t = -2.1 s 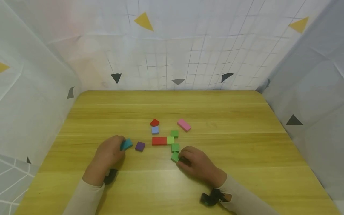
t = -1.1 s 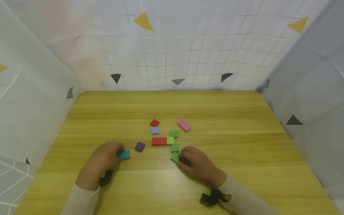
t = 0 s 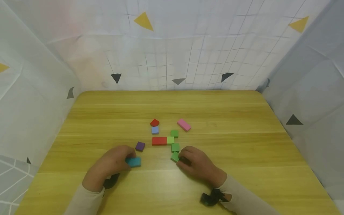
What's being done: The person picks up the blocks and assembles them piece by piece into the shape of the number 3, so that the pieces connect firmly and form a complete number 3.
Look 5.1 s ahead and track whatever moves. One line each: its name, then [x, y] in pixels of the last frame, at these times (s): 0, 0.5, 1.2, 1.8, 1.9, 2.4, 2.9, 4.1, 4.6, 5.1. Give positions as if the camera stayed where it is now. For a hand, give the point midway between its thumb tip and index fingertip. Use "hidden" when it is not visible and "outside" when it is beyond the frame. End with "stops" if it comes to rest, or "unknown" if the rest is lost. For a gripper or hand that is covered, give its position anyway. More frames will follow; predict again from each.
cyan rectangular block: [134, 162] [138, 163] [147, 165] [156, 166] [157, 166] [161, 165] [163, 163] stops
left hand: [134, 165] [140, 165] [150, 167] [160, 167] [160, 167] [164, 166] [168, 164] stops

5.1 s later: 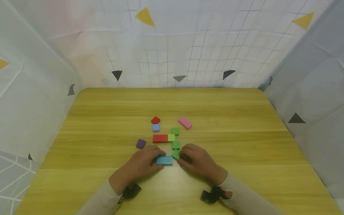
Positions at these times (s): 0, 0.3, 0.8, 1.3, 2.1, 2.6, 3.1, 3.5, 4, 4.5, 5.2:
purple square block: [141, 143] [141, 143] [141, 143] [141, 143] [141, 143] [141, 143] [141, 143] [141, 143] [140, 144] [140, 147] [145, 156]
left hand: [168, 161] [168, 161] [168, 161] [168, 161] [167, 159] [161, 150] [154, 144] [149, 142] [148, 144] [149, 148] [151, 153]

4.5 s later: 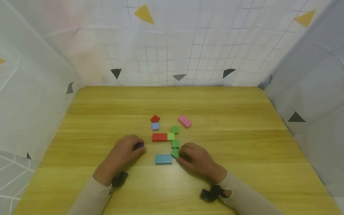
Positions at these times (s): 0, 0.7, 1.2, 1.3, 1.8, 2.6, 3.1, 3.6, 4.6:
purple square block: [139, 146] [144, 155] [147, 157] [147, 158] [150, 159] stops
left hand: [148, 147] [150, 152] [152, 155] [152, 155] [155, 156] [156, 156] [155, 152] [153, 146] [157, 138]

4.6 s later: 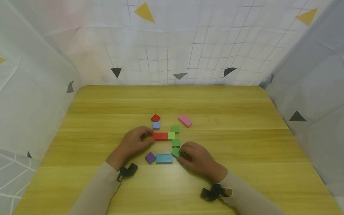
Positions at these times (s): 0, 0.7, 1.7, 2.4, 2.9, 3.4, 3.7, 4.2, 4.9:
right hand: [182, 157] [183, 156] [186, 146] [180, 131] [175, 125] [169, 125] [167, 123] [164, 122] [161, 123]

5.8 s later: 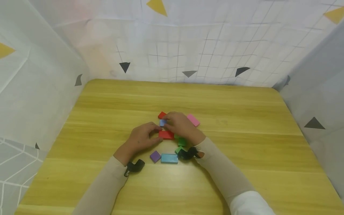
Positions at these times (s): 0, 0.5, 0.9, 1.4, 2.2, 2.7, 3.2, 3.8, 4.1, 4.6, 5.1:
light blue square block: [163, 122] [168, 120] [169, 119] [173, 118] [177, 117] [178, 119] stops
right hand: [167, 123] [173, 122] [175, 121] [178, 119] [182, 119] [183, 120] stops

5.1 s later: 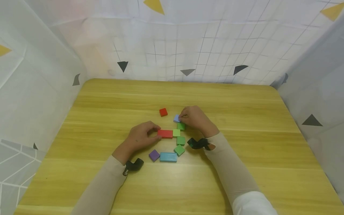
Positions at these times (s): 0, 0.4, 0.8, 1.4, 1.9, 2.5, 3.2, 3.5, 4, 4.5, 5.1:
pink rectangular block: hidden hidden hidden hidden [192, 117] [193, 119] [190, 115] [188, 113] [185, 112] stops
right hand: [183, 119] [182, 119] [185, 116] [192, 115] [194, 115] [197, 120] [194, 116] [191, 114] [188, 114] [186, 111] [191, 113]

